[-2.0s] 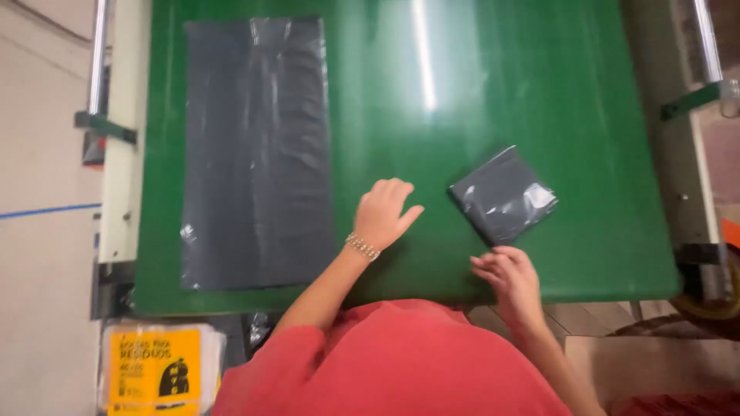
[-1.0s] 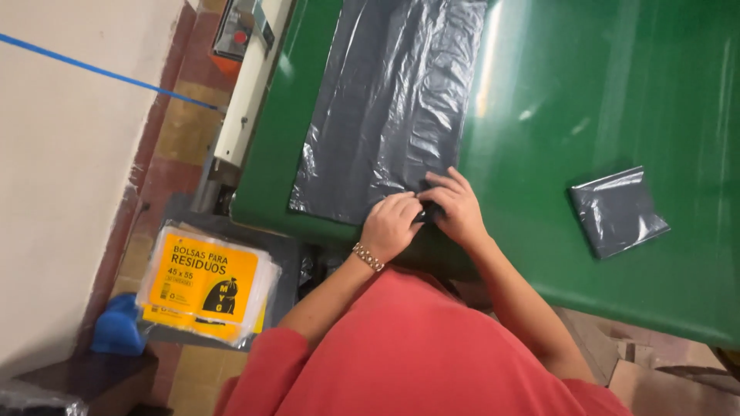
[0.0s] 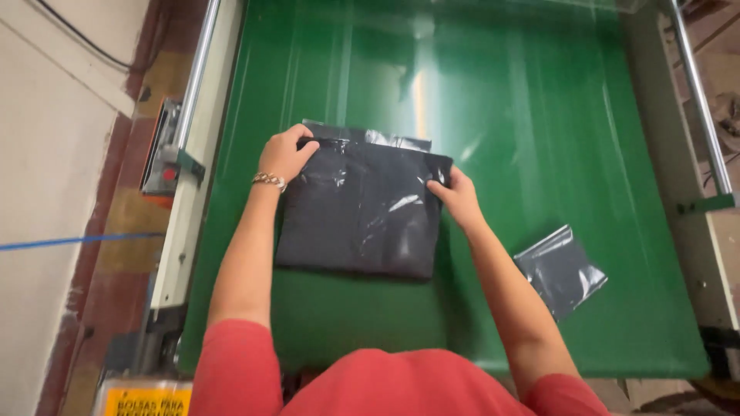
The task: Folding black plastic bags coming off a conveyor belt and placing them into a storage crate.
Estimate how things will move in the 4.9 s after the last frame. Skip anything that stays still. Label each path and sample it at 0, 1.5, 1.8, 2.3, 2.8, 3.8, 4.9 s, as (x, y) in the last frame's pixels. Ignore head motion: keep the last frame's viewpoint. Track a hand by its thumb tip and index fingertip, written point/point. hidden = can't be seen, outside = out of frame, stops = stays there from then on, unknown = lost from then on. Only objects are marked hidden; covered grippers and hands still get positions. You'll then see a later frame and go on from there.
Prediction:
folded black plastic bag: (562, 272) (562, 272) (562, 272) (562, 272) (562, 272) hidden (592, 325)
black plastic bag: (363, 203) (354, 228) (355, 230) (372, 261) (386, 242) (569, 267) (593, 324)
left hand: (317, 146)/(311, 140) (272, 190)/(284, 189) (297, 254)/(296, 235) (361, 296)/(352, 293) (367, 224)/(357, 223) (558, 239)/(543, 228) (559, 306)/(587, 301)
right hand: (426, 184)/(432, 174) (405, 257)/(401, 257) (408, 271)/(402, 261) (348, 308)/(341, 295) (400, 261)/(395, 261) (581, 292)/(633, 290) (573, 334)/(648, 297)

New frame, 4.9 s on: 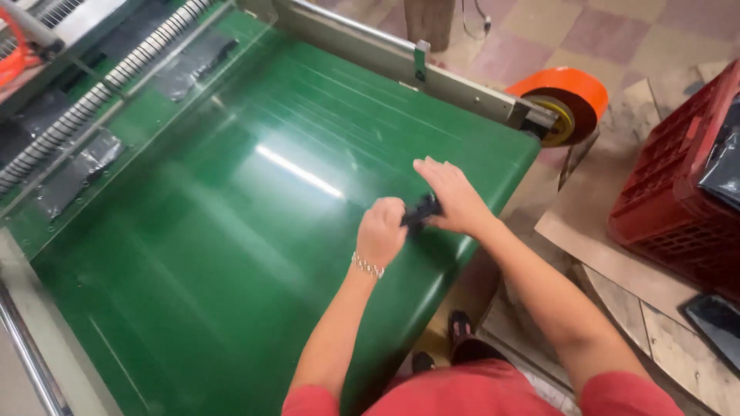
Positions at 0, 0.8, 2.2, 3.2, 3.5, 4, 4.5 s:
folded black plastic bag: (423, 213) (683, 245) hidden hidden hidden hidden hidden
black plastic bag: (419, 214) (658, 251) outside outside outside stops
black plastic bag: hidden hidden hidden hidden (270, 86) (270, 86) (349, 160)
left hand: (404, 222)/(402, 206) (589, 288)/(587, 299) outside outside (681, 180)/(671, 159) (437, 315)/(432, 304) (416, 353)/(412, 339)
right hand: (426, 229)/(416, 166) (701, 259)/(703, 251) outside outside outside (508, 246)/(501, 242) (454, 167)/(464, 159)

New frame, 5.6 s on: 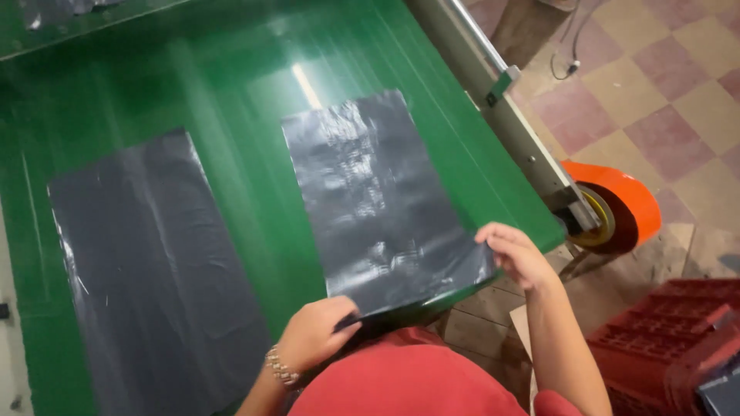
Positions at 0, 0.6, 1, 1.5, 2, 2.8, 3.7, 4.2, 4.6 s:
black plastic bag: (382, 208) (370, 215) (369, 214) (364, 207) (365, 240) (365, 240) (395, 248) stops
left hand: (361, 325)/(356, 317) (305, 170)/(293, 164) (299, 166)/(285, 161) (305, 186)/(334, 191) (284, 236)/(290, 227) (349, 266)/(323, 226) (367, 240)/(359, 249) (351, 260)/(335, 256) (278, 383)/(238, 359)
right hand: (488, 238)/(477, 235) (416, 157)/(423, 159) (389, 164)/(400, 129) (388, 156)/(386, 134) (424, 252)/(413, 247) (386, 244)/(399, 205) (416, 272)/(411, 274) (421, 283)/(423, 283) (287, 341)/(278, 326)

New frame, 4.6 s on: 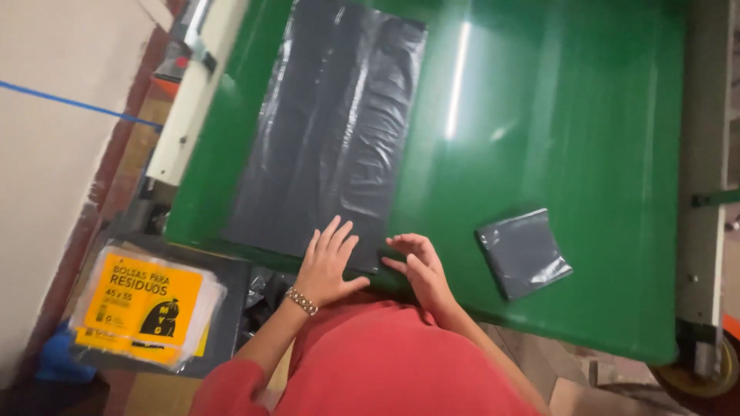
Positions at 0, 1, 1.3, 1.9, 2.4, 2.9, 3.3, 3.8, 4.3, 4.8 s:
black plastic bag: (330, 133) (337, 142) (348, 143) (365, 124) (368, 119) (348, 140) (344, 143) (345, 144) (346, 171) (363, 176)
left hand: (373, 280)/(357, 239) (244, 242)/(250, 230) (274, 160)/(274, 153) (330, 42)/(325, 38) (342, 56)/(346, 68) (267, 75)/(296, 88) (323, 109)/(318, 80) (300, 160)/(299, 114) (314, 203)/(310, 197) (340, 148)/(333, 152)
right hand: (409, 256)/(404, 239) (362, 242)/(361, 241) (404, 212)/(410, 208) (433, 84)/(446, 74) (417, 72)/(426, 63) (394, 164)/(389, 158) (352, 155)/(365, 130) (387, 153)/(415, 127) (309, 205)/(309, 197) (370, 203)/(368, 200)

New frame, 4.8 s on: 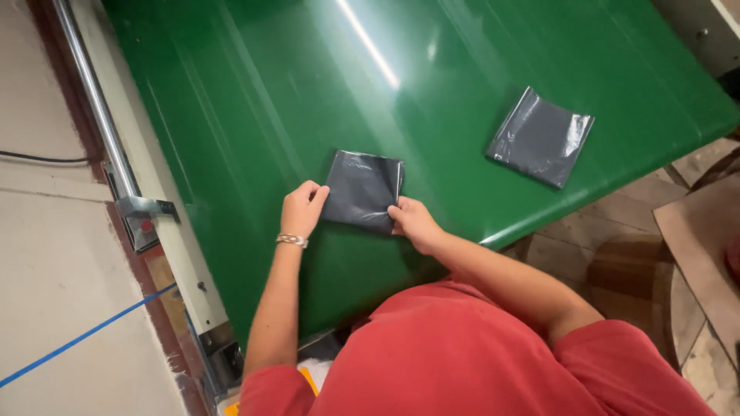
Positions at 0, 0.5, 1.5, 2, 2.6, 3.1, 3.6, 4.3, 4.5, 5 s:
black plastic bag: (540, 138) (540, 138) hidden hidden outside hidden hidden hidden hidden hidden
black plastic bag: (362, 191) (380, 192) (571, 136) (596, 155) outside outside outside outside outside hidden
left hand: (327, 188)/(324, 196) (347, 177)/(340, 179) (528, 112)/(516, 117) (557, 138)/(546, 124) outside outside outside outside outside (597, 308)/(595, 301)
right hand: (387, 209)/(383, 208) (390, 218)/(393, 208) (571, 159)/(609, 127) (583, 165)/(647, 113) outside outside outside outside outside (708, 263)/(658, 258)

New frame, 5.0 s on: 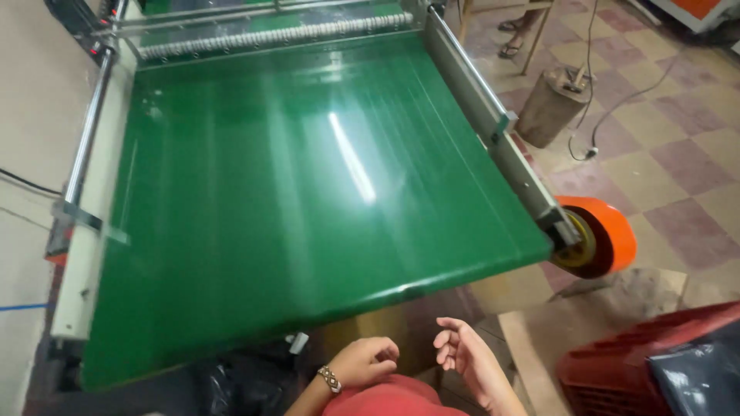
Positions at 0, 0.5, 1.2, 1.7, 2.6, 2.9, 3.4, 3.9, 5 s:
black plastic bag: hidden outside outside (374, 154) (381, 142) (364, 150) (365, 188) (364, 188) (354, 206)
left hand: (393, 366)/(395, 361) (298, 331)/(300, 327) (286, 314)/(291, 304) (366, 287)/(368, 259) (364, 254)/(363, 241) (333, 238)/(333, 235) (325, 158)/(320, 159) (336, 158)/(327, 156) (367, 220)/(366, 199)
right hand: (462, 327)/(439, 323) (361, 295)/(363, 287) (390, 237)/(400, 225) (447, 218)/(476, 212) (462, 198)/(461, 187) (452, 232)/(443, 222) (415, 170)/(418, 171) (394, 168)/(408, 155) (350, 216)/(355, 189)

